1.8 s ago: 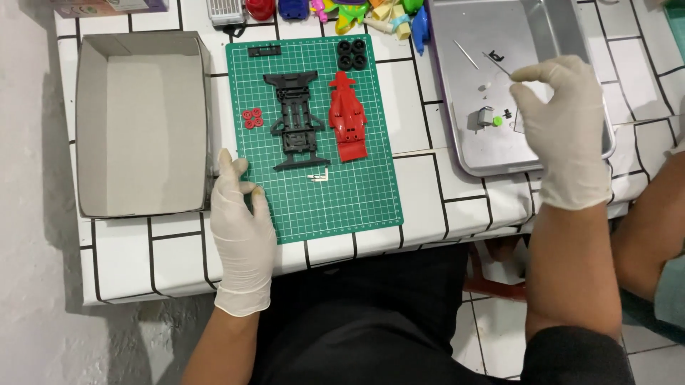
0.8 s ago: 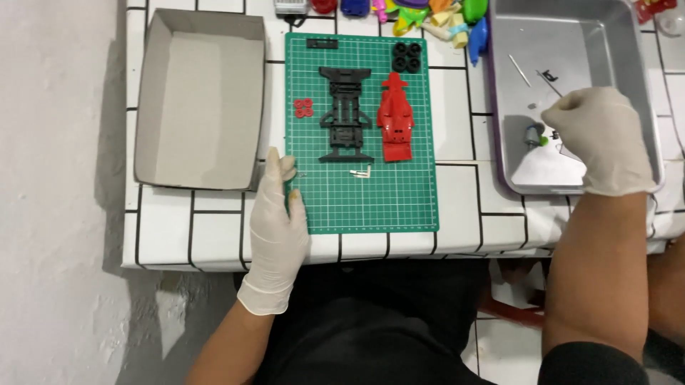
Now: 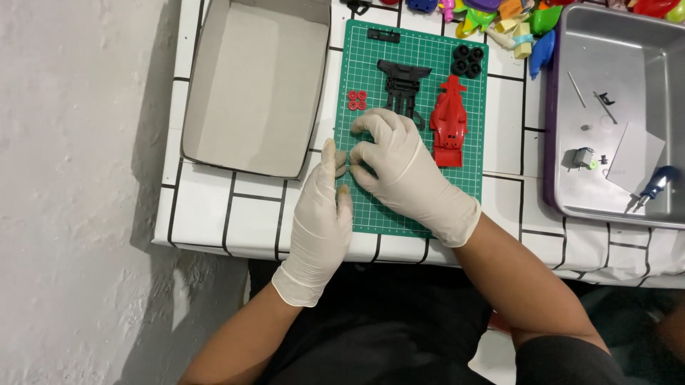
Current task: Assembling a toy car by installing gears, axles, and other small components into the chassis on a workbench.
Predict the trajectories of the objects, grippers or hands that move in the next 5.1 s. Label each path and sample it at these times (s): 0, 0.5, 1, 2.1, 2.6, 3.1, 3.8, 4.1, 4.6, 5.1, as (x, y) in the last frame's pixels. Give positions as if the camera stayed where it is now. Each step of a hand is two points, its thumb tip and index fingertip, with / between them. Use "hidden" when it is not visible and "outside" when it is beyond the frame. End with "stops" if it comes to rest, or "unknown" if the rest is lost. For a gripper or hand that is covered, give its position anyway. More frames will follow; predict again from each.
pair of thin metal axles: (577, 89) (577, 89) (577, 89) (577, 89) (572, 86) (572, 87) (600, 87) (477, 171) (441, 195) (437, 198)
left hand: (340, 186)/(328, 142) (340, 185)/(328, 141) (344, 187)/(329, 140) (381, 176)/(375, 142) (375, 175)/(371, 142) (373, 173)/(371, 140) (378, 179)/(375, 145) (465, 196)/(457, 161) (447, 172)/(446, 163) (449, 182)/(443, 178)
right hand: (354, 164)/(359, 163) (365, 162)/(357, 161) (478, 138)/(471, 137) (618, 106)/(598, 115) (585, 98)/(580, 102) (576, 103)/(580, 114) (599, 102)/(595, 108) (469, 188)/(471, 189) (434, 235)/(446, 181) (427, 227)/(438, 203)

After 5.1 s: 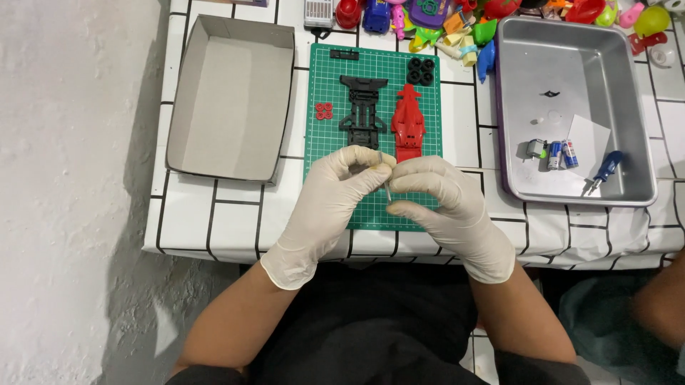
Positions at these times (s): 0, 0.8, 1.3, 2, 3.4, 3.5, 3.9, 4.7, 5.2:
pair of thin metal axles: (385, 180) (351, 156) (318, 143) (318, 138) (316, 145) stops
left hand: (395, 166)/(391, 163) (357, 149)/(354, 139) (339, 200)/(308, 158) (347, 203)/(309, 154) (356, 191)/(321, 148) (357, 191)/(322, 148) (358, 191)/(320, 146) (353, 188)/(319, 148) (351, 189)/(324, 149)
right hand: (381, 208)/(387, 185) (348, 172)/(350, 171) (336, 148)/(339, 153) (333, 155)/(339, 156) (430, 184)/(428, 185) (428, 186)/(425, 186) (440, 185)/(437, 182) (551, 126)/(546, 127) (547, 156)/(548, 155)

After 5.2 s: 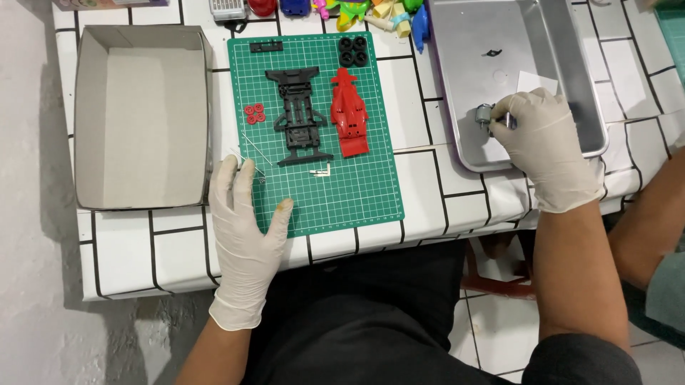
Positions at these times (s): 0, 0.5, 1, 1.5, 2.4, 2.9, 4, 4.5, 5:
small green gear: (491, 124) (491, 114) (369, 172) (337, 172) stops
tiny white pinion gear: hidden hidden (373, 169) (362, 172) (345, 177) (352, 173) stops
left hand: (288, 198)/(248, 162) (283, 201)/(244, 163) (315, 202)/(299, 170) (324, 202)/(314, 173) (323, 202)/(313, 174) (324, 201)/(314, 173) (322, 201)/(314, 175) (323, 203)/(315, 177) (325, 197)/(319, 173)
right hand: (496, 120)/(497, 119) (503, 113)/(495, 113) (367, 175)/(363, 161) (341, 177)/(337, 167) (353, 181)/(349, 169) (356, 178)/(353, 171) (357, 173)/(354, 158) (356, 175)/(354, 157) (492, 127)/(493, 116)

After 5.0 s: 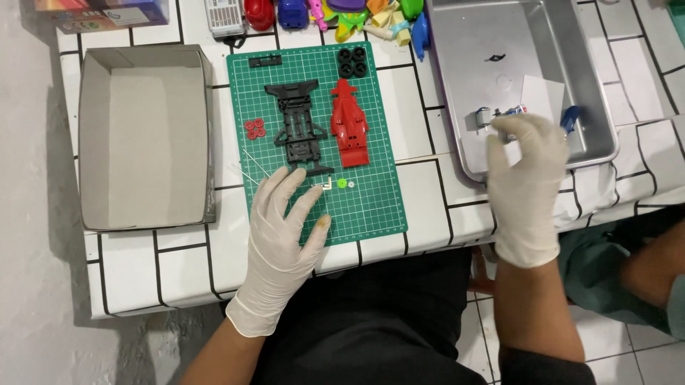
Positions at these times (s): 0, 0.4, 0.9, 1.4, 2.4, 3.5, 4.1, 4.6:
small black plastic switch piece: (498, 112) (496, 110) hidden hidden hidden (292, 72) stops
black plastic body latch: (496, 58) (496, 58) (497, 58) (475, 58) (302, 67) stops
small silver motor with blue cap: (483, 117) (483, 117) (483, 117) (483, 117) (483, 117) (483, 120) (416, 155) (357, 197)
left hand: (324, 212)/(317, 188) (336, 192)/(330, 168) (268, 179)/(255, 155) (266, 234)/(263, 214) (280, 228)/(275, 199) (282, 215)/(281, 198) (337, 202)/(340, 193) (354, 213)/(345, 182)
right hand: (494, 134)/(495, 123) (500, 114)/(499, 105) (514, 60)/(504, 57) (486, 62)/(481, 58) (311, 69)/(309, 61) (486, 111)/(492, 110) (417, 172)/(409, 140) (352, 212)/(354, 187)

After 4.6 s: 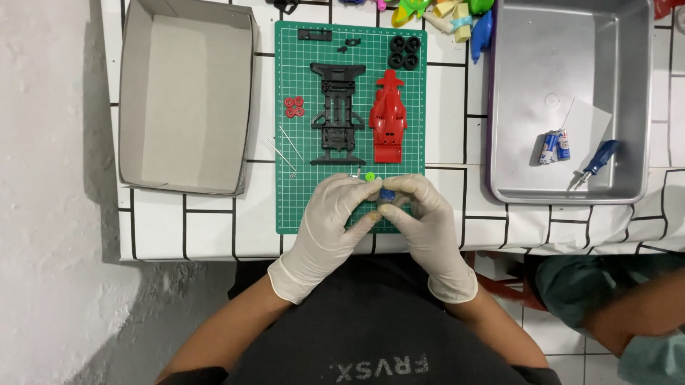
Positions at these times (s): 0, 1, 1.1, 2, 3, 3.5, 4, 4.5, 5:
small silver motor with blue cap: (387, 196) (386, 176) (386, 176) (382, 181) (385, 189) stops
left hand: (383, 212)/(381, 182) (372, 194)/(370, 175) (371, 194)/(370, 175) (371, 192)/(367, 171) (382, 193)/(379, 176) (382, 193)/(379, 175) (382, 191)/(376, 178) (385, 191)/(380, 175) (387, 188)/(381, 172)
right hand: (378, 207)/(385, 185) (384, 182)/(391, 168) (383, 182)/(390, 168) (381, 181)/(381, 170) (389, 193)/(385, 177) (388, 191)/(391, 197) stops

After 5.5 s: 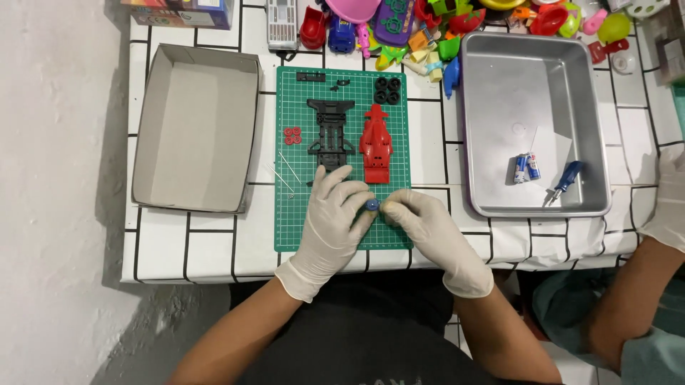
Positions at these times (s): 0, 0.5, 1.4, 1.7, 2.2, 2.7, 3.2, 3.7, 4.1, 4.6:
tiny white pinion gear: hidden (373, 219) (379, 224) (379, 228) (378, 229) (377, 228) (376, 239) (374, 249) (376, 246) hidden
small silver motor with blue cap: (372, 204) (359, 210) (362, 214) (363, 217) (362, 217) (361, 215) (367, 225) (368, 229) (367, 229) (366, 236)
left hand: (377, 207)/(370, 192) (362, 213)/(371, 216) (375, 223)/(372, 215) (376, 226)/(374, 219) (377, 226)/(374, 217) (374, 223)/(372, 212) (384, 242)/(375, 226) (383, 239)/(376, 234) (381, 238)/(373, 236) (375, 248)/(361, 242)
right hand: (383, 203)/(380, 208) (365, 227)/(381, 208) (370, 230)/(384, 212) (371, 227)/(381, 219) (370, 227)/(380, 221) (368, 226)/(377, 218) (373, 238)/(378, 202) (372, 251)/(375, 213) (370, 248)/(373, 213) (363, 258)/(364, 219)

